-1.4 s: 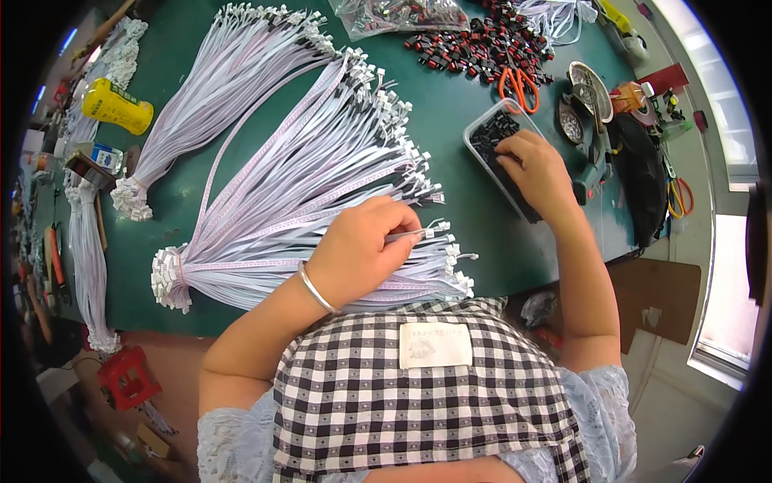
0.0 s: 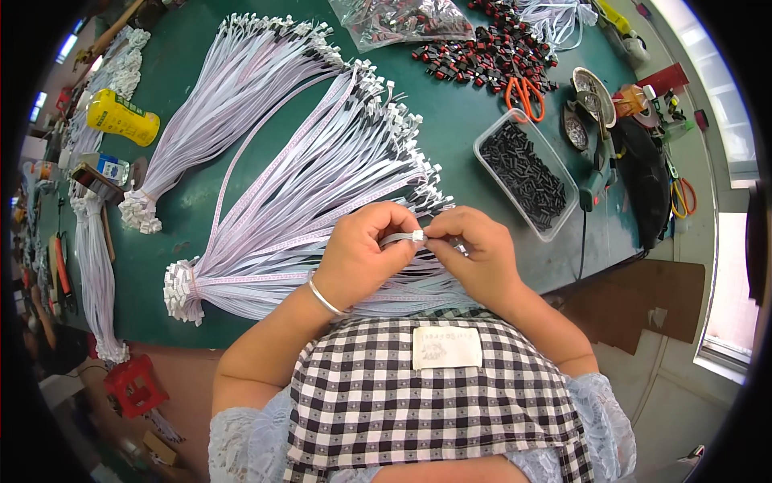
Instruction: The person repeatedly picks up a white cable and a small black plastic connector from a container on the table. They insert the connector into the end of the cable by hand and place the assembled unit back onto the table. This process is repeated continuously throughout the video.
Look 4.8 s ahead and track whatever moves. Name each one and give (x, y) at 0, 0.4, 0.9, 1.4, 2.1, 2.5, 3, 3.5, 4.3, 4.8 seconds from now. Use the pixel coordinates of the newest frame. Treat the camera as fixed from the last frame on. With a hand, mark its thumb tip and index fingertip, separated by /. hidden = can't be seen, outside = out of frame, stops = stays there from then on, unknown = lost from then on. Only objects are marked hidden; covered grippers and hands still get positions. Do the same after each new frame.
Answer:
small black connector sleeve: hidden (457, 247) (437, 238) (432, 240) (430, 240) (429, 241) (426, 240) (417, 245) hidden hidden
right hand: (432, 242)/(432, 232) (462, 255)/(466, 242) (442, 244)/(446, 235) (438, 246)/(444, 238) (442, 246)/(444, 239) (442, 246)/(442, 239) (437, 246)/(438, 237) (429, 248)/(425, 237) (524, 190)/(524, 182) (534, 180)/(534, 175)

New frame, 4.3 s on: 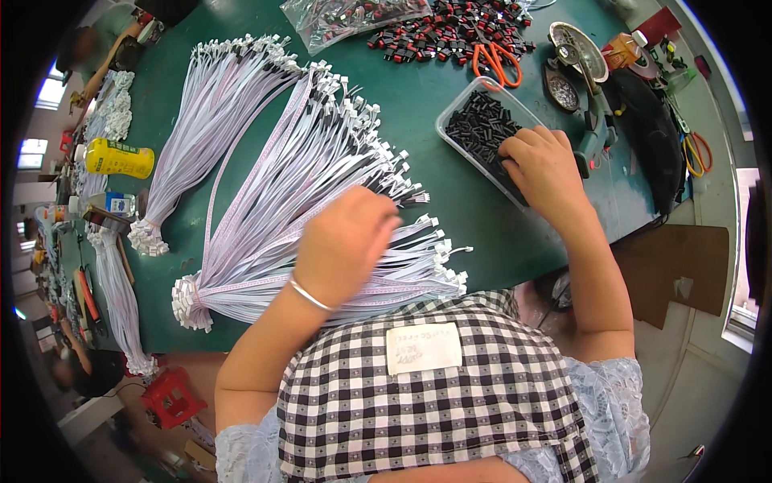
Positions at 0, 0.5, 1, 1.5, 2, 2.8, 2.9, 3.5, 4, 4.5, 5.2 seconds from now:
white ribbon cable: hidden (296, 260) (299, 265) (296, 263) (296, 264) (296, 264) (296, 264) (291, 268) (274, 231) hidden hidden
small black connector sleeve: hidden hidden (433, 210) (410, 219) (413, 220) (411, 231) (411, 232) (397, 246) hidden hidden hidden
left hand: (391, 222)/(389, 212) (396, 229)/(392, 224) (402, 242)/(402, 235) (396, 228)/(395, 224) (398, 231)/(395, 228) (398, 240)/(397, 232) (398, 243)/(398, 230) (390, 257)/(398, 219) (361, 181)/(353, 173) (400, 239)/(407, 224) (413, 234)/(415, 229)
right hand: (510, 163)/(508, 154) (518, 150)/(517, 145) (446, 214)/(437, 206) (418, 226)/(412, 217) (421, 226)/(423, 215) (418, 235)/(420, 227) (418, 234)/(418, 228) (412, 251)/(402, 240) (510, 156)/(511, 140) (522, 153)/(515, 144) (518, 164)/(508, 156)

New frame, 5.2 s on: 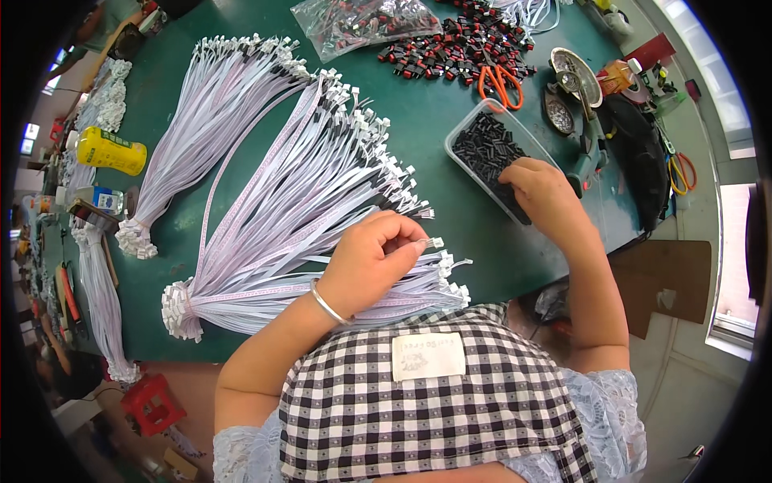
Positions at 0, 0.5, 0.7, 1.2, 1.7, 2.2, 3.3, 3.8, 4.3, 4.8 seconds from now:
small black connector sleeve: hidden hidden hidden hidden (447, 236) hidden (435, 241) (433, 241) stops
right hand: (515, 185)/(507, 178) (429, 251)/(442, 235) (437, 240)/(443, 250) (498, 161)/(503, 155) (457, 240)/(458, 229) (437, 255)/(430, 241) (447, 252)/(446, 243) (439, 244)/(440, 236) stops

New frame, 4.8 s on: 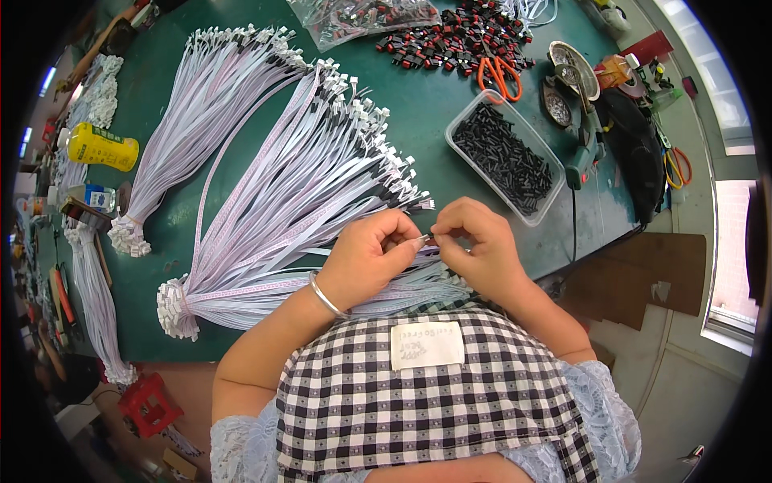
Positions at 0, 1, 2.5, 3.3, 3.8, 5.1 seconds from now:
small black connector sleeve: (431, 237) (431, 241) (417, 247) hidden hidden hidden
left hand: (417, 247)/(414, 245) (407, 251)/(419, 244) (400, 254)/(414, 212) (382, 210)/(384, 196) (409, 245)/(416, 238) (411, 231)/(415, 229)
right hand: (440, 239)/(440, 230) (444, 248)/(443, 238) (431, 251)/(428, 243) (507, 161)/(504, 154) (518, 156)/(513, 147) (442, 233)/(436, 224)

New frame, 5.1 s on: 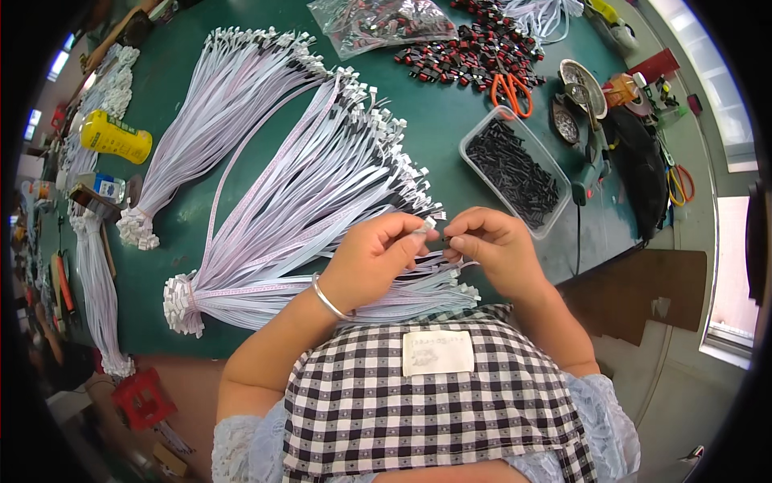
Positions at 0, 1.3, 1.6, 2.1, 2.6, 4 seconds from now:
small black connector sleeve: (445, 238) (433, 239) (435, 237) hidden hidden (464, 227)
left hand: (424, 239)/(427, 237) (429, 253)/(425, 247) (431, 258)/(427, 252) (434, 248)/(432, 242) (451, 248)/(449, 241) (450, 245)/(445, 235)
right hand: (453, 242)/(447, 232) (455, 247)/(439, 236) (449, 243)/(441, 234) (456, 247)/(436, 233) (464, 231)/(443, 219) (469, 228)/(473, 222)

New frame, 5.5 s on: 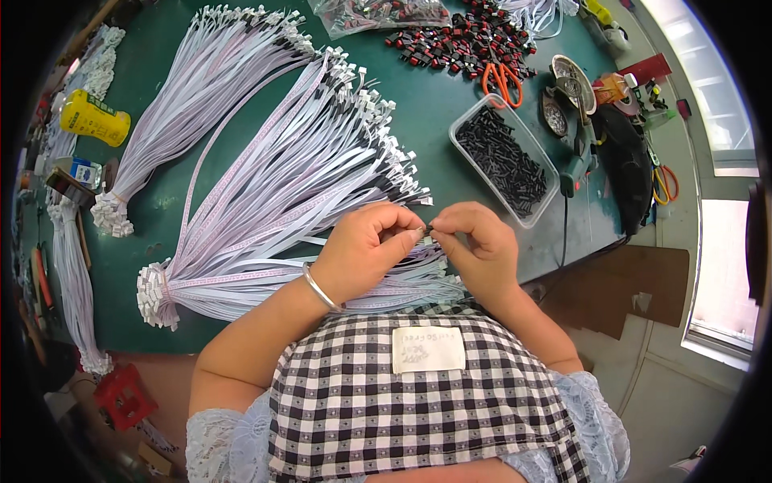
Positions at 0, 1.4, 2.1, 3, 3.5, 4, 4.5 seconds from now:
small black connector sleeve: hidden hidden hidden hidden hidden (461, 229) (430, 223)
left hand: (414, 237)/(416, 231) (432, 245)/(435, 214) (416, 216)/(420, 203) (412, 238)/(419, 230) (414, 241)/(415, 225) (418, 253)/(421, 246) (418, 252)/(421, 247)
right hand: (435, 234)/(439, 228) (449, 230)/(452, 225) (438, 218)/(437, 208) (512, 159)/(514, 154) (497, 200)/(490, 188) (468, 239)/(467, 223) (440, 229)/(439, 218)

